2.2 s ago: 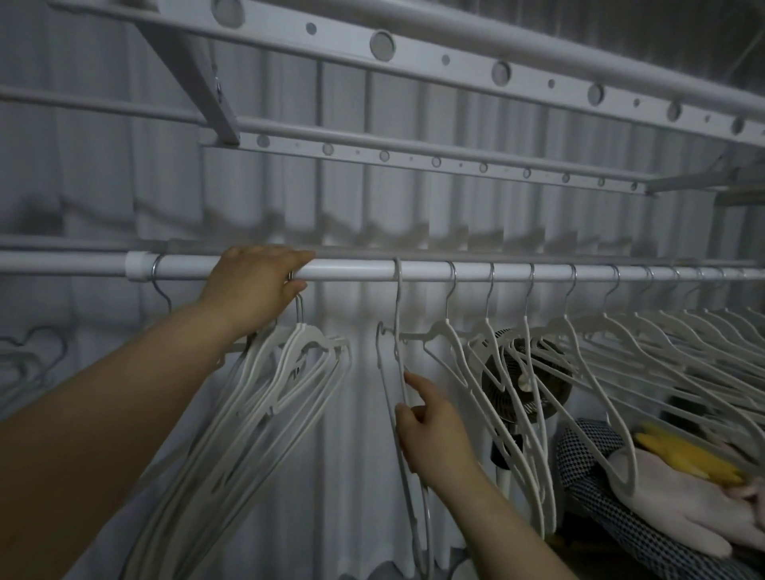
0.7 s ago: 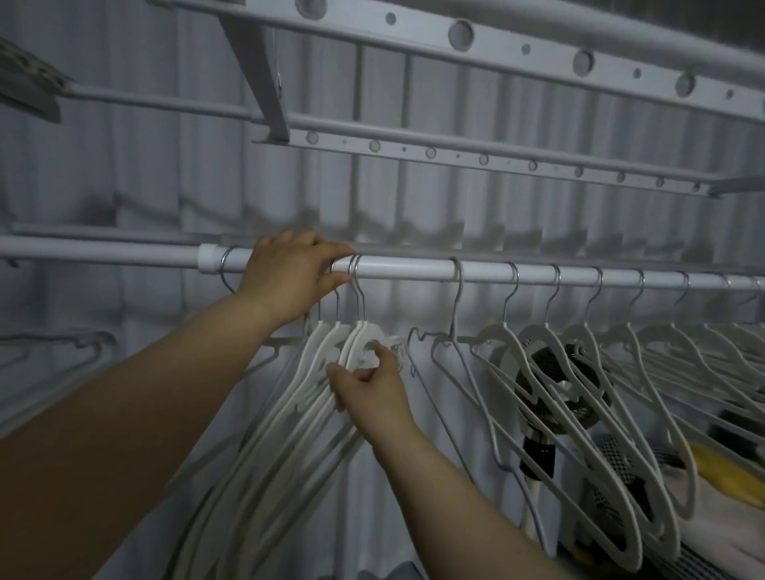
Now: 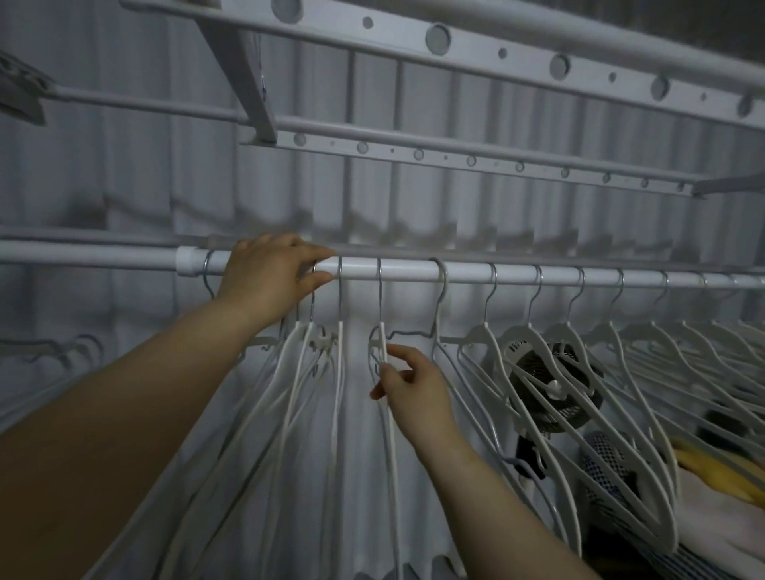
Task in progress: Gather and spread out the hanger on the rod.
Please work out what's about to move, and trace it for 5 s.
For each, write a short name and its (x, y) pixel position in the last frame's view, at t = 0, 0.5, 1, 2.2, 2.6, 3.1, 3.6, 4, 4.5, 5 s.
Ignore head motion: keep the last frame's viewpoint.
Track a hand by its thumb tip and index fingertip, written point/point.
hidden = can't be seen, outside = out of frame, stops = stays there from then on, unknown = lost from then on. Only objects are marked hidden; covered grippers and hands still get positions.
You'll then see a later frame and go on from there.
white plastic hanger: (388, 437) (412, 437) (423, 439) (306, 473) stops
white plastic hanger: (335, 437) (335, 437) (335, 437) (286, 462) (277, 463) (252, 466) (257, 468) (260, 470) (202, 482) (150, 483)
white plastic hanger: hidden hidden hidden (276, 467) (243, 453) (219, 459) (225, 457) (232, 454) (231, 457) (250, 463)
white plastic hanger: hidden hidden hidden (269, 466) (225, 460) (201, 467) (205, 466) (212, 462) (211, 460) (176, 469)
gray wire hanger: hidden hidden hidden (261, 473) (215, 467) (190, 475) (194, 474) (202, 470) (201, 465) (167, 477)
left hand: (334, 265)/(335, 238) (334, 266)/(338, 238) (322, 291)/(304, 244) (298, 390)/(293, 404) (262, 392)/(260, 405) (244, 392)/(243, 404) (246, 387)/(242, 406) (251, 391)/(238, 411) (250, 383)/(242, 401) (216, 382)/(201, 415)
right hand: (384, 362)/(379, 342) (403, 361)/(398, 340) (407, 348)/(418, 320) (335, 409)/(353, 376) (322, 408)/(335, 378) (302, 411)/(318, 378) (309, 416)/(320, 385) (320, 414)/(332, 384) (303, 395)/(324, 354) (226, 409)/(261, 371)

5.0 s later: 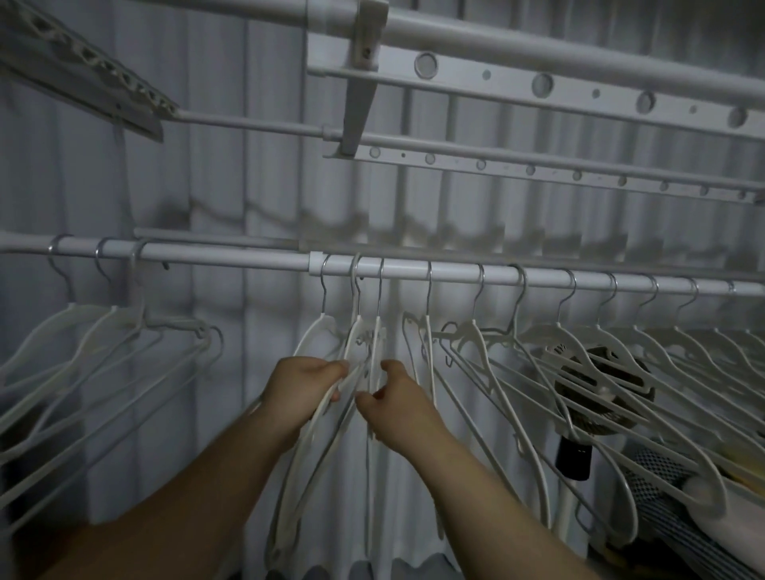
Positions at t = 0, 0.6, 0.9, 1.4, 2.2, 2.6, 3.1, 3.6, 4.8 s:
white plastic hanger: (374, 431) (383, 431) (368, 432) (376, 431) (396, 430) (394, 432) (370, 433) (358, 431) (400, 426)
white plastic hanger: (323, 431) (292, 438) (287, 435) (296, 435) (323, 435) (305, 438) (259, 409) (219, 426) (231, 433)
gray wire hanger: (317, 437) (285, 445) (282, 442) (289, 442) (314, 436) (297, 439) (248, 410) (211, 428) (222, 433)
white plastic hanger: (299, 371) (271, 411) (268, 413) (271, 419) (305, 432) (288, 436) (234, 415) (197, 431) (211, 433)
left hand: (343, 364)/(341, 389) (310, 361)/(310, 389) (309, 362)/(306, 390) (315, 359)/(316, 389) (342, 398)/(329, 413) (328, 376)/(330, 404) (271, 358)/(281, 384) (235, 373)/(245, 402) (307, 277)/(315, 242)
right hand: (357, 386)/(373, 358) (371, 390)/(374, 357) (355, 389)/(358, 353) (366, 389)/(367, 358) (384, 387)/(386, 356) (381, 389)/(380, 358) (362, 387)/(362, 356) (355, 385)/(356, 353) (388, 386)/(386, 352)

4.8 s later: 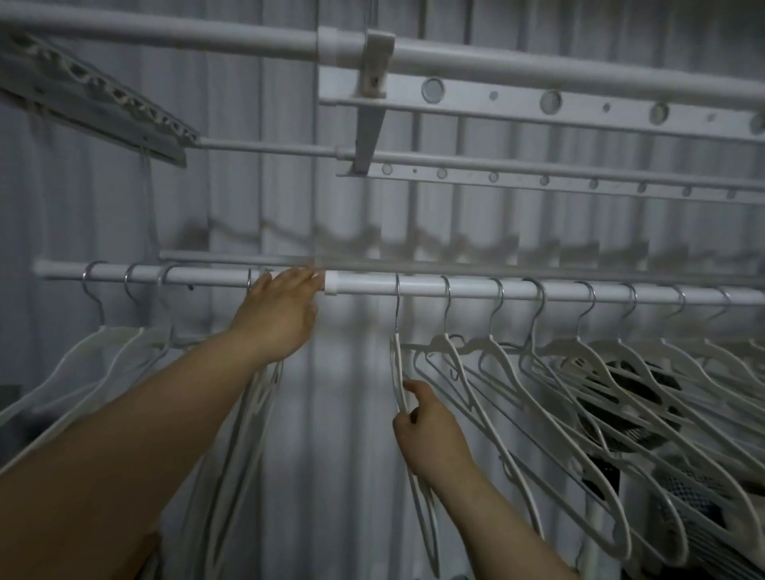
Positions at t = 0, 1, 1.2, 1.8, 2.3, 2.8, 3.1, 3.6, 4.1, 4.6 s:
white plastic hanger: (414, 448) (386, 435) stops
white plastic hanger: (245, 454) (269, 457) (269, 451) (340, 442) (344, 441) (374, 440) stops
gray wire hanger: (235, 454) (221, 463) (201, 451) (205, 447) (205, 447) (205, 447) (205, 447) (221, 455) (239, 452) (249, 457)
white plastic hanger: (225, 454) (247, 455) (243, 447) (266, 440) (266, 440) (275, 434) (270, 446) (211, 461) (208, 458) (200, 458)
left hand: (318, 296)/(326, 261) (237, 285)/(252, 259) (236, 290)/(253, 251) (239, 295)/(254, 258) (237, 300)/(261, 264) (230, 322)/(234, 331) (270, 378)/(251, 364) (230, 382)/(233, 408) (229, 370)/(234, 406) (225, 371)/(232, 398)
right hand: (401, 405)/(399, 370) (246, 399)/(258, 399) (247, 410)/(234, 403) (330, 403)/(329, 386) (333, 399)/(339, 381) (291, 377)/(292, 349) (265, 416)/(284, 393) (261, 415)/(245, 413) stops

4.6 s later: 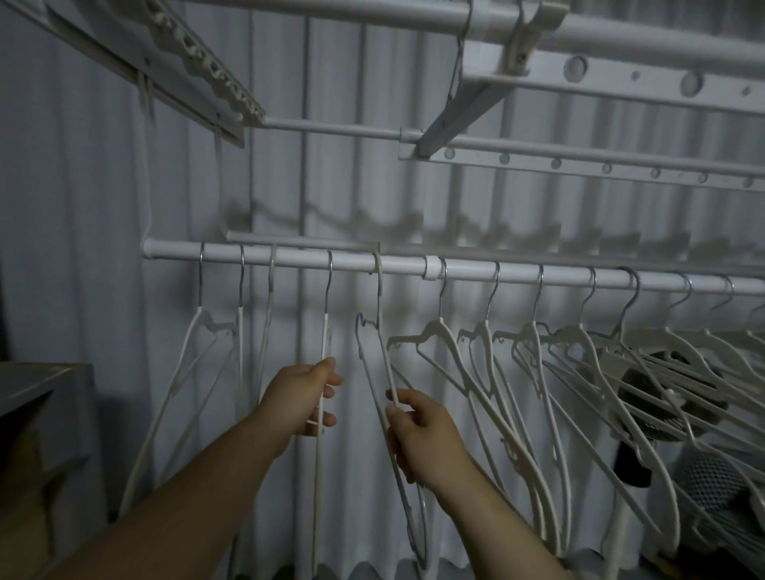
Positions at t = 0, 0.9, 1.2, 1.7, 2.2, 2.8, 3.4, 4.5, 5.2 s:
gray wire hanger: (393, 437) (185, 467) stops
white plastic hanger: (320, 437) (304, 425) stops
gray wire hanger: (263, 377) (263, 377) (263, 377) (230, 454) (259, 449) (246, 447) (220, 444) (252, 451) (194, 368)
white plastic hanger: (239, 389) (239, 389) (239, 389) (174, 441) (163, 437) (98, 442) (27, 450) (59, 442) (44, 449)
white plastic hanger: (177, 401) (177, 401) (177, 401) (57, 441) (33, 439) outside outside outside outside
left hand: (333, 354)/(345, 380) (218, 338)/(232, 336) (187, 352)/(163, 333) (226, 374)/(232, 367) (219, 383)/(218, 365) (177, 379)/(177, 371) (130, 374)/(123, 371) (150, 376)/(146, 375) (131, 360)/(129, 386)
right hand: (385, 399)/(375, 393) (339, 370)/(330, 344) (248, 376)/(258, 351) (221, 388)/(236, 367) (246, 383)/(266, 360) (241, 386)/(261, 361) (218, 385)/(234, 361) (257, 384)/(271, 362) (132, 367)/(166, 369)

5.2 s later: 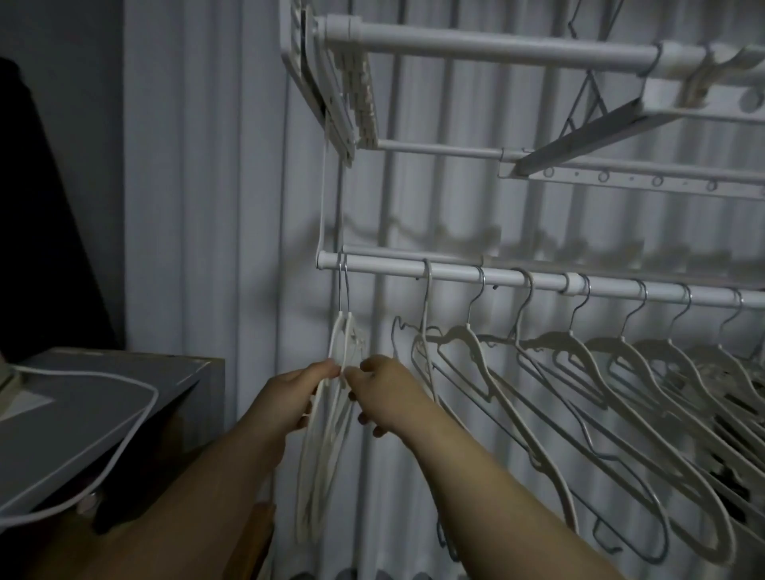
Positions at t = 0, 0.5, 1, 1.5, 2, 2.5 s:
white plastic hanger: (335, 425) (359, 425) (409, 428) (398, 429) (389, 427) (395, 424)
left hand: (336, 357)/(339, 379) (334, 355)/(336, 370) (333, 353)/(349, 365) (326, 356)/(343, 367) (324, 353)/(340, 365) (334, 359)/(349, 367)
right hand: (344, 363)/(352, 366) (350, 369)/(357, 356) (407, 379)/(403, 360) (395, 377)/(395, 359) stops

